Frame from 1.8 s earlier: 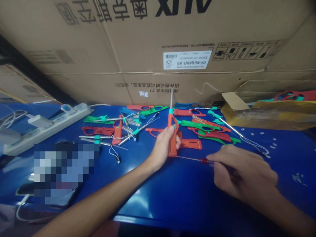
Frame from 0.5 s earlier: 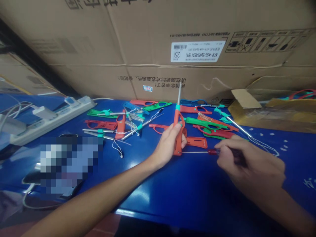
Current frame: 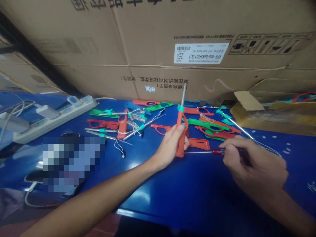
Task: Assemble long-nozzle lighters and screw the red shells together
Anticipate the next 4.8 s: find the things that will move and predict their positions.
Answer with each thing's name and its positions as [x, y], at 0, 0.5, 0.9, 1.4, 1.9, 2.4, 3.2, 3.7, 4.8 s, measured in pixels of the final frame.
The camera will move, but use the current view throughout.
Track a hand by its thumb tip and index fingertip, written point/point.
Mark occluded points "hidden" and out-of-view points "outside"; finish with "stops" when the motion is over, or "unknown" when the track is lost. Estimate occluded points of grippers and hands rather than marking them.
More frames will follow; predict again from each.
assembled red long-nozzle lighter: [181, 121] [181, 121] [181, 121] [182, 120] [182, 120] [181, 120] [160, 97] [162, 97] [164, 102]
small red-handled screwdriver: [215, 152] [215, 154] [211, 157] [209, 161] [208, 160] [206, 163] [200, 153] [203, 149] [202, 149]
left hand: [184, 123]/[185, 143] [184, 124]/[185, 145] [184, 124]/[185, 144] [183, 124]/[186, 146] [184, 124]/[185, 146] [183, 124]/[184, 147] [166, 115]/[174, 121] [168, 118]/[177, 126] [172, 120]/[177, 129]
right hand: [227, 143]/[221, 148] [227, 146]/[221, 150] [217, 156]/[214, 156] [219, 167]/[209, 162] [219, 164]/[209, 155] [209, 165]/[214, 168] [199, 159]/[197, 151] [203, 153]/[202, 147] [203, 150]/[200, 148]

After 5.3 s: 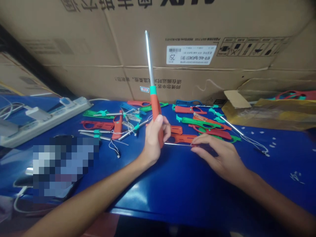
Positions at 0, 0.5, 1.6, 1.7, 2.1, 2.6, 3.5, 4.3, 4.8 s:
assembled red long-nozzle lighter: [154, 98] [155, 97] [155, 99] [156, 100] [154, 99] [158, 101] [158, 100] [161, 100] [163, 100]
small red-handled screwdriver: [194, 145] [195, 145] [194, 143] [193, 144] [194, 144] [194, 144] [195, 144] [194, 147] [189, 152]
left hand: [162, 115]/[169, 125] [162, 115]/[170, 125] [161, 114]/[169, 124] [162, 115]/[169, 125] [161, 113]/[168, 123] [164, 115]/[170, 126] [164, 116]/[170, 126] [167, 116]/[171, 128] [167, 117]/[169, 132]
right hand: [195, 147]/[192, 146] [194, 149]/[194, 146] [196, 147]/[194, 144] [195, 146]/[193, 145] [195, 149]/[194, 143] [194, 147]/[190, 140] [196, 146]/[195, 144] [194, 148]/[193, 149] [189, 153]/[188, 161]

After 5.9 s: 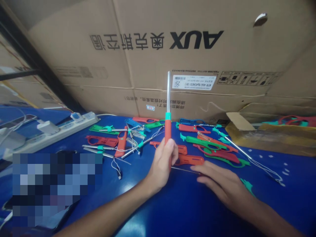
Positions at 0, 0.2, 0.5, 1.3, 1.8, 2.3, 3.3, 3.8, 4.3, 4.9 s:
assembled red long-nozzle lighter: [168, 124] [171, 126] [177, 127] [185, 123] [224, 147] [210, 148] [211, 147] [260, 120] [300, 120] hidden
small red-handled screwdriver: [198, 173] [196, 177] [191, 179] hidden hidden [178, 165] stops
red lighter shell half: [187, 159] [187, 159] [187, 159] [187, 159] [187, 159] [187, 159] [187, 159] [187, 159] [187, 159] [180, 154]
left hand: [172, 138]/[176, 153] [173, 140]/[180, 154] [177, 143]/[178, 160] [192, 146]/[182, 149] [208, 178]/[208, 146] [217, 208]/[231, 188] [219, 208]/[222, 191] [211, 197]/[217, 182] [207, 192]/[212, 187] [196, 171]/[197, 171]
right hand: [199, 180]/[190, 171] [201, 185]/[193, 176] [194, 182]/[187, 185] [193, 177]/[182, 161] [211, 150]/[194, 150] [212, 154]/[205, 149] [213, 152]/[208, 141] [260, 130]/[253, 120] [313, 110]/[305, 116] [205, 175]/[201, 157]

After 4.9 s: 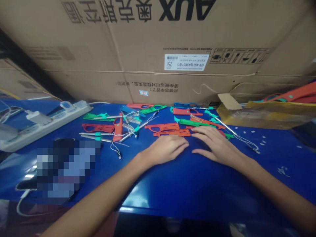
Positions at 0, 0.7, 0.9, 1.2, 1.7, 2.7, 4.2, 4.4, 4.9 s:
red lighter shell half: [173, 133] [176, 127] [178, 126] [177, 127] [186, 137] [181, 136] [189, 137] stops
red lighter shell half: [164, 127] [163, 120] [163, 121] [163, 121] [163, 121] [168, 123] stops
metal nozzle with green collar and wires: [136, 130] [136, 130] [136, 130] [136, 130] [136, 130] [145, 127] [160, 134] stops
left hand: [188, 146]/[188, 147] [178, 130]/[176, 130] [182, 137]/[180, 132] [183, 137]/[180, 130] [185, 137]/[180, 135] [154, 126]/[150, 126] [170, 133]/[171, 133] [169, 134]/[169, 135] [169, 135]/[169, 135]
right hand: [195, 149]/[192, 135] [192, 142]/[186, 132] [193, 142]/[188, 130] [209, 134]/[201, 126] [194, 138]/[190, 128] [186, 139]/[180, 136] [193, 134]/[189, 133] [192, 134]/[189, 133] [190, 135]/[188, 134]

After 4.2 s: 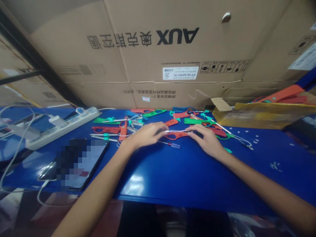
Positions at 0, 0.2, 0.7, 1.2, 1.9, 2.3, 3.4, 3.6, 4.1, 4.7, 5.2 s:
red lighter shell half: [183, 134] [183, 134] [183, 135] [181, 136] [182, 138] [183, 139] [184, 139] [184, 139] [184, 139] [183, 141] [188, 145]
metal nozzle with green collar and wires: [159, 134] [159, 135] [159, 135] [157, 134] [157, 135] [158, 135] [160, 135] [161, 135] [160, 136] [161, 136] [167, 138]
left hand: [168, 132]/[169, 133] [167, 134]/[168, 135] [167, 134]/[168, 135] [164, 134]/[164, 137] [163, 137]/[163, 137] [164, 136]/[166, 135] [167, 136]/[167, 136] [168, 136]/[168, 136] [166, 137]/[168, 137] [165, 136]/[166, 138] [172, 139]/[173, 140]
right hand: [188, 133]/[185, 132] [187, 133]/[185, 133] [186, 134]/[185, 134] [183, 135]/[182, 134] [185, 140]/[183, 138] [185, 139]/[183, 139] [187, 137]/[183, 137] [185, 139]/[181, 137] [184, 141]/[183, 138] [183, 141]/[184, 142] [188, 144]/[190, 147]

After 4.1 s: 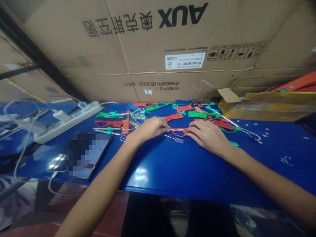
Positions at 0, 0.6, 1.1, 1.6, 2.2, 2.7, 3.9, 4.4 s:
red lighter shell half: [188, 132] [187, 134] [192, 138] [193, 136] [194, 137] [196, 139] [196, 133] [196, 132]
metal nozzle with green collar and wires: [163, 129] [164, 130] [170, 131] [172, 131] [171, 133] [171, 131] [172, 133] [171, 131]
left hand: [169, 130]/[171, 131] [168, 130]/[169, 132] [175, 133]/[176, 133] [179, 133]/[178, 134] [178, 134]/[177, 134] [176, 132]/[176, 134] stops
right hand: [188, 134]/[187, 132] [186, 135]/[188, 136] [192, 137]/[194, 140] [191, 132]/[192, 135] [192, 132]/[195, 135] [197, 139]/[195, 134] [199, 136]/[199, 130] [199, 133]/[197, 132]

